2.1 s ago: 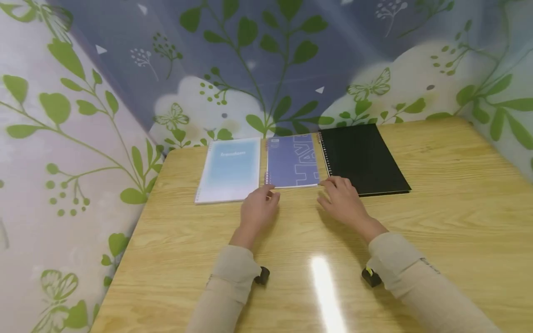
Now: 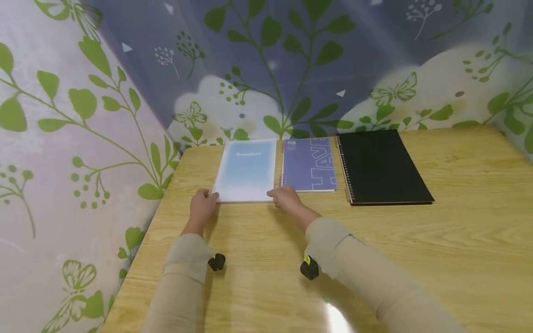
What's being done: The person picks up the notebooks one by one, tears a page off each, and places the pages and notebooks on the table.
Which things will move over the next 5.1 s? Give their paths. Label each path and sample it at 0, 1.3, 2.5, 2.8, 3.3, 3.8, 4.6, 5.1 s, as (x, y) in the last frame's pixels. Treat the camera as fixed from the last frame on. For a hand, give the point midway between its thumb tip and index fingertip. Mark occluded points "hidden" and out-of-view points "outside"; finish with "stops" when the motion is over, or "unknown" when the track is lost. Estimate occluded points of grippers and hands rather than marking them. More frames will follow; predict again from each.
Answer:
light blue "freedom" spiral notebook: (247, 170) (243, 174) (243, 200) (244, 199) stops
left hand: (215, 190) (213, 190) (215, 220) (217, 219) (220, 213) (247, 218) (240, 212) (197, 206)
right hand: (270, 193) (269, 196) (272, 227) (276, 226) (277, 222) (270, 214) (272, 219) (273, 223)

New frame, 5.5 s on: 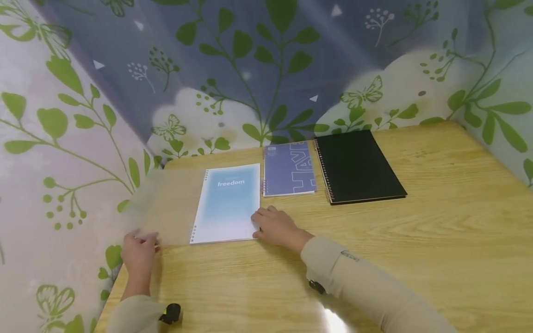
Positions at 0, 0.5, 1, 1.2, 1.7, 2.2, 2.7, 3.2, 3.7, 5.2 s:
light blue "freedom" spiral notebook: (226, 203) (226, 203) (226, 201) (226, 201) (227, 201) (228, 201) (227, 200) (221, 201) (200, 201) (198, 205)
left hand: (153, 227) (156, 239) (149, 238) (157, 236) (191, 218) (230, 221) (233, 227) (199, 211) (160, 213) (192, 210)
right hand: (254, 225) (250, 225) (248, 225) (249, 224) (248, 222) (246, 217) (255, 213) (259, 213) (257, 217) (257, 217)

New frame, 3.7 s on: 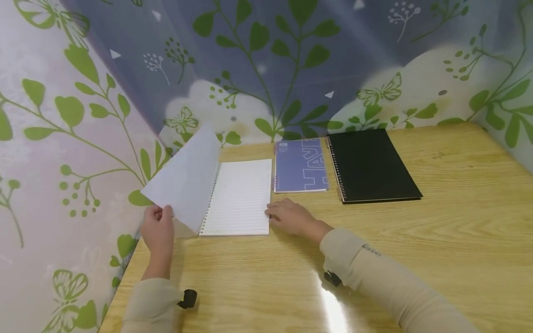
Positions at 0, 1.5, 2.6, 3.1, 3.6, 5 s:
left hand: (171, 206) (202, 204) (213, 206) (214, 207) (211, 192) (214, 187)
right hand: (268, 214) (268, 214) (264, 183) (257, 185) (257, 177) (261, 191)

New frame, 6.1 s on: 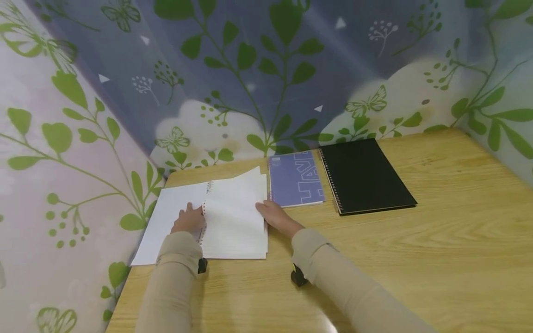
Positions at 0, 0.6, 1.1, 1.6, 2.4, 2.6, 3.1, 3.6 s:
white lined notebook page: (235, 215) (238, 217) (237, 217) (237, 216) (238, 219) (238, 221) (236, 224) (261, 214)
right hand: (257, 204) (256, 225) (261, 239) (262, 240) (263, 240) (262, 239) (268, 239) (288, 209)

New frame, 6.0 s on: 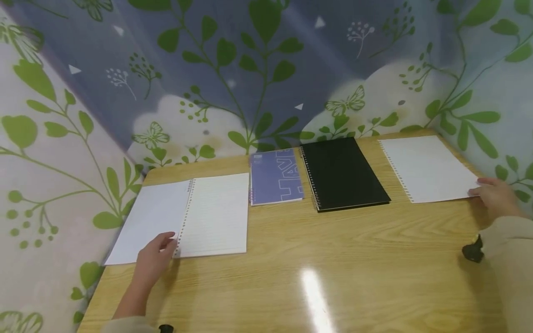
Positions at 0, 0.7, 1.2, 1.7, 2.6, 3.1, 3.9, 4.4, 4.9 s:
left hand: (180, 233) (163, 238) (149, 243) (140, 249) (138, 247) (140, 244) (135, 230) (146, 226) (159, 225)
right hand: (462, 184) (459, 186) (401, 152) (269, 195) (238, 228) stops

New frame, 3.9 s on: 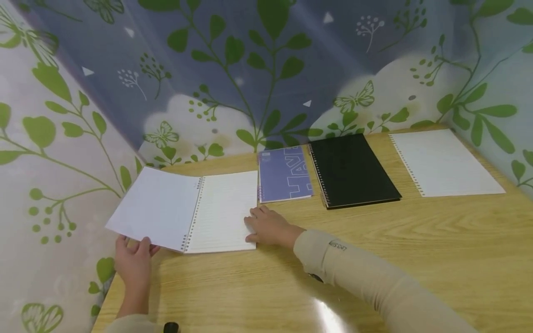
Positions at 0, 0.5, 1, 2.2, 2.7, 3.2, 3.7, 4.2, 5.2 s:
light blue "freedom" spiral notebook: (193, 212) (195, 210) (201, 209) (220, 211) (223, 207) (226, 206) (226, 209) (217, 210) (214, 212)
left hand: (147, 227) (158, 223) (171, 222) (205, 222) (220, 225) (215, 217) (216, 221) (209, 222) (244, 177)
right hand: (247, 226) (247, 226) (247, 225) (215, 184) (233, 192) (250, 206) (253, 213) (245, 216) (302, 171)

